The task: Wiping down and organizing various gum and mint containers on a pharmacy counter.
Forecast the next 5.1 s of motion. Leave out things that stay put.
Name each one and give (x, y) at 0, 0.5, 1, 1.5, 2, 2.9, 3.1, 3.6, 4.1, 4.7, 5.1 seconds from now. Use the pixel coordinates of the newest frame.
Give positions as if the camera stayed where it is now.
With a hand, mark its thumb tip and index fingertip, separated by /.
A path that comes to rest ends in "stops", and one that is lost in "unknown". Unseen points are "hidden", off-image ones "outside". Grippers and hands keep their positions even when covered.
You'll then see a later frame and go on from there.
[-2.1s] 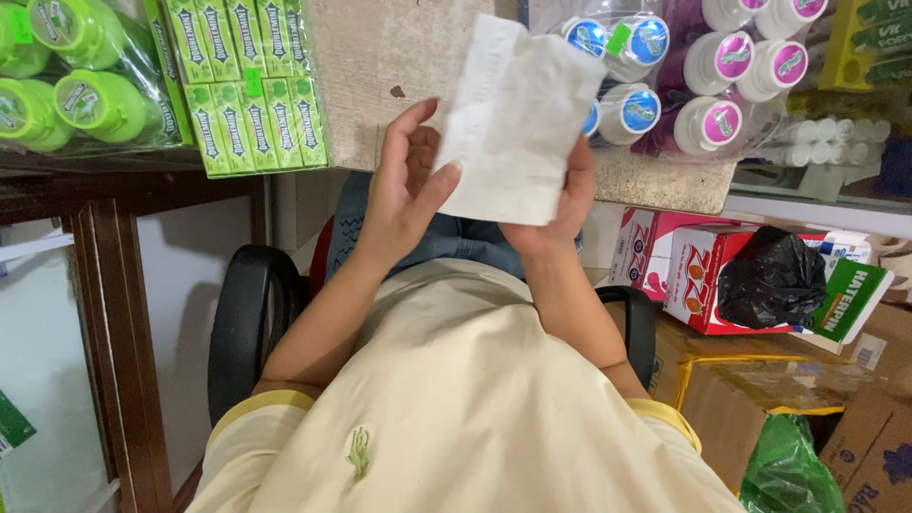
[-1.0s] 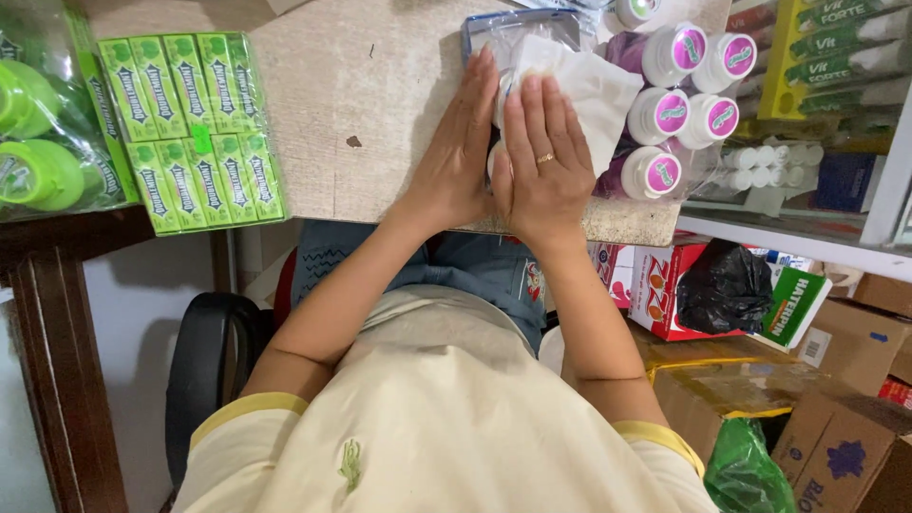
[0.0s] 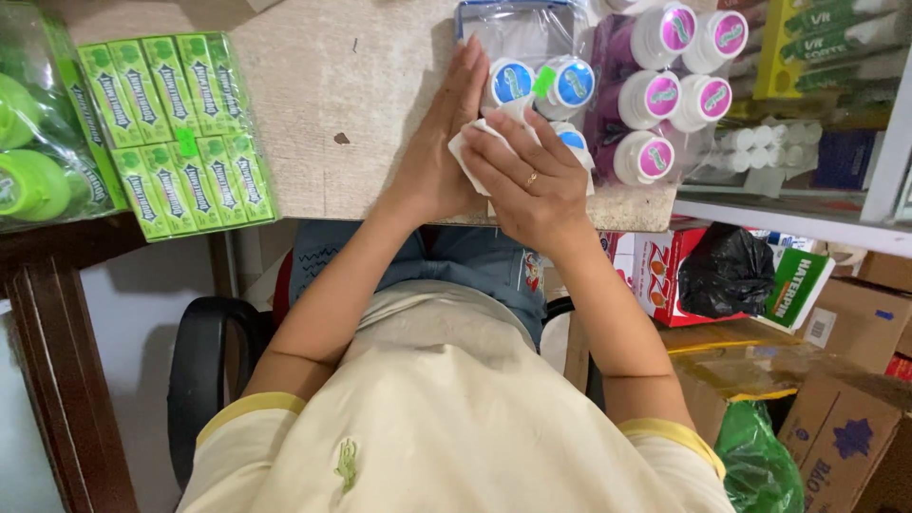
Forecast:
white paper tissue: (516, 145) (612, 158) (575, 219) (557, 171) (569, 214) (584, 152) (549, 105) (600, 102) (581, 124) (478, 121) (480, 165)
wrapped pack of blue-lidded gum bottles: (530, 100) (517, 116) (522, 126) (523, 128) (523, 127) (507, 139) (507, 139) (507, 139) (501, 137) (473, 130) (474, 120)
left hand: (515, 162)/(476, 63) (493, 192)/(469, 68) (489, 200)/(476, 81) (482, 201)/(477, 80) (481, 204)/(481, 81) (437, 171)/(432, 68) (495, 99)/(490, 74) (478, 106)/(455, 54) (528, 232)/(535, 185) (505, 270)/(505, 264) (489, 228)/(358, 158)
right hand: (489, 168)/(471, 138) (648, 170)/(634, 142) (580, 216)/(573, 204) (535, 190)/(526, 171) (600, 211)/(586, 201) (610, 160)/(594, 142) (600, 121)/(591, 100) (614, 125)/(603, 106) (597, 135)/(584, 120) (457, 195)/(430, 159) (463, 232)/(445, 216)

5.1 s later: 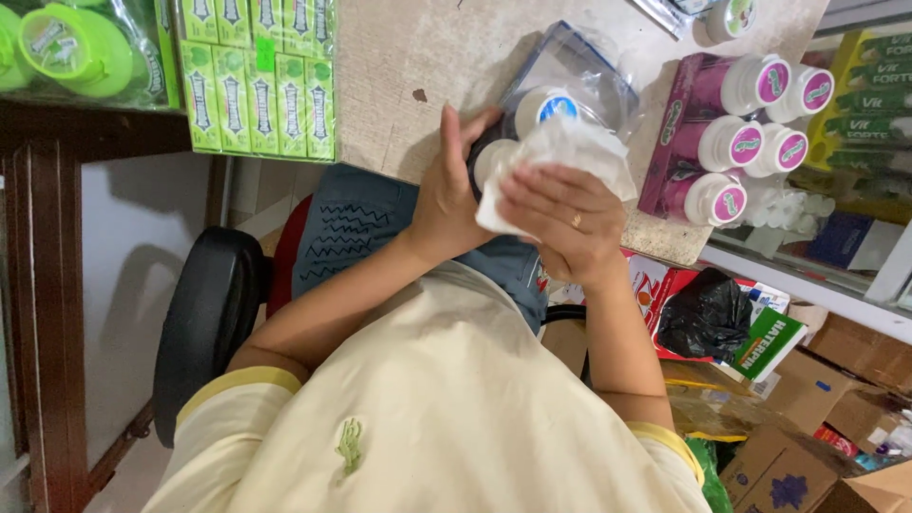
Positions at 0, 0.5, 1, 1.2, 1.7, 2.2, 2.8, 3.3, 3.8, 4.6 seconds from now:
white paper tissue: (559, 160) (635, 198) (666, 206) (763, 200) (565, 126) (603, 125) (670, 102) (556, 132) (625, 108) (585, 191)
wrapped pack of blue-lidded gum bottles: (556, 114) (578, 136) (553, 146) (542, 145) (496, 88) (505, 107) (505, 108) (489, 106) stops
left hand: (536, 223)/(445, 119) (572, 235)/(577, 158) (530, 163)/(571, 110) (558, 201)/(588, 142) (533, 134)/(530, 36) (526, 106)/(529, 39) (524, 107)/(530, 40) (506, 76)/(522, 28) (508, 80)/(529, 37) (519, 92)/(534, 4)
right hand: (522, 220)/(508, 200) (699, 192)/(676, 154) (748, 204)/(721, 151) (836, 226)/(824, 165) (561, 154)/(573, 101) (664, 130)/(608, 91) (644, 148)/(674, 97) (532, 188)/(548, 137) (605, 145)/(621, 114) (614, 211)/(604, 175)

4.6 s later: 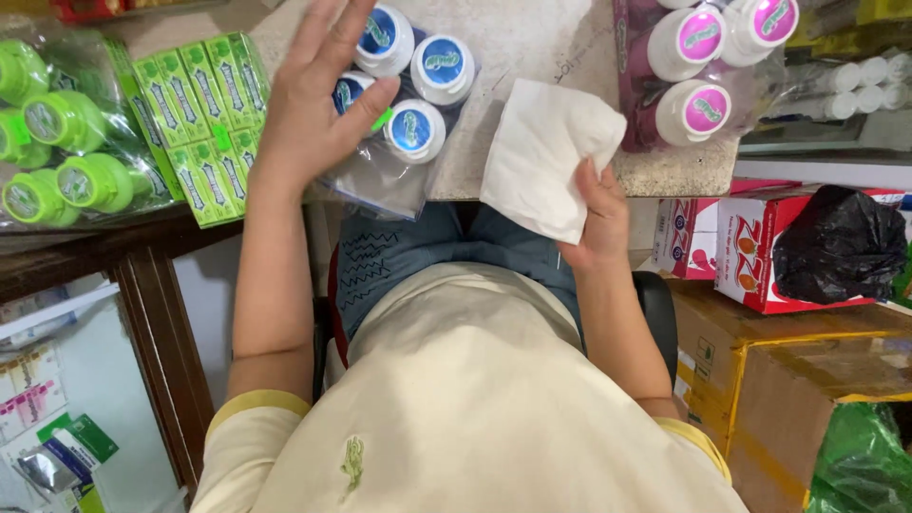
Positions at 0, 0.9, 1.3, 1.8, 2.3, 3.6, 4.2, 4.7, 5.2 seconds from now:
white paper tissue: (549, 154) (427, 54) (462, 118) (548, 131) (583, 119) (473, 47) (524, 188) (485, 141) (480, 42)
wrapped pack of blue-lidded gum bottles: (396, 107) (421, 121) (407, 120) (402, 135) (407, 125) (411, 101) stops
left hand: (394, 86)/(376, 6) (439, 184)/(444, 130) (436, 183)/(428, 118) (419, 210)/(478, 113) (444, 184)/(403, 146) (432, 180)/(361, 98) stops
right hand: (581, 165)/(569, 132) (457, 124)/(453, 75) (476, 174)/(466, 136) (592, 141)/(568, 98) (602, 140)/(610, 105) (495, 100)/(475, 38) (550, 198)/(542, 159) (509, 174)/(478, 138) (496, 120)/(479, 55)

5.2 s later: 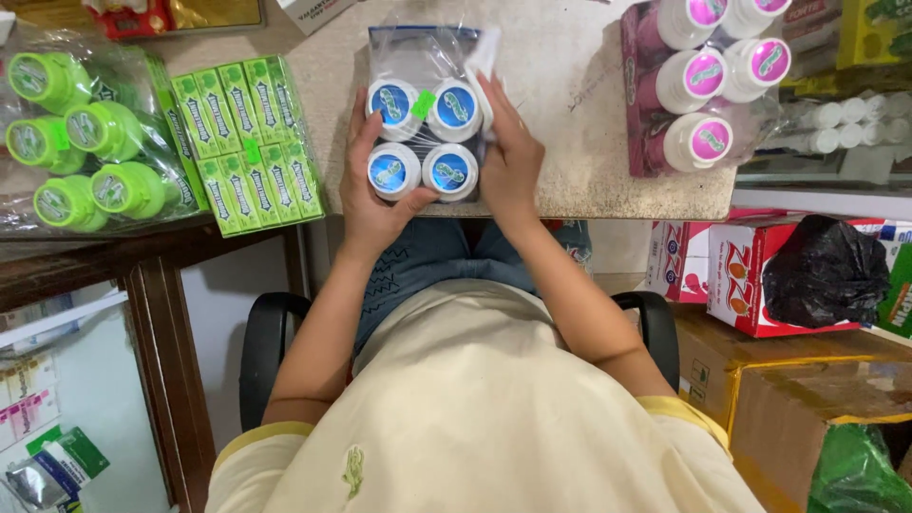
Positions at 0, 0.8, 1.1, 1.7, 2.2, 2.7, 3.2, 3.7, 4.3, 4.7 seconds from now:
white paper tissue: (484, 68) (540, 183) (539, 193) (534, 218) (577, 200) (566, 180) (558, 173) (580, 142) (559, 137) (562, 105)
wrapped pack of blue-lidded gum bottles: (423, 117) (424, 144) (424, 144) (424, 144) (424, 144) (424, 144) (424, 144) (424, 144) (425, 123) (409, 119)
left hand: (437, 194)/(375, 116) (413, 224)/(370, 202) (510, 259)/(487, 206) (528, 234)/(518, 191) (535, 276)/(547, 245) (589, 291)/(583, 224) (568, 237)/(574, 179) (524, 217)/(502, 154) (434, 106)/(403, 69) (344, 96)/(376, 95)
right hand: (498, 140)/(483, 80) (558, 208)/(546, 163) (572, 202)/(546, 156) (551, 225)/(560, 222) (603, 215)/(567, 166) (590, 195)/(548, 167) (573, 216)/(571, 161) (581, 171)/(593, 131) (562, 164)/(572, 130) (572, 134)/(582, 101)

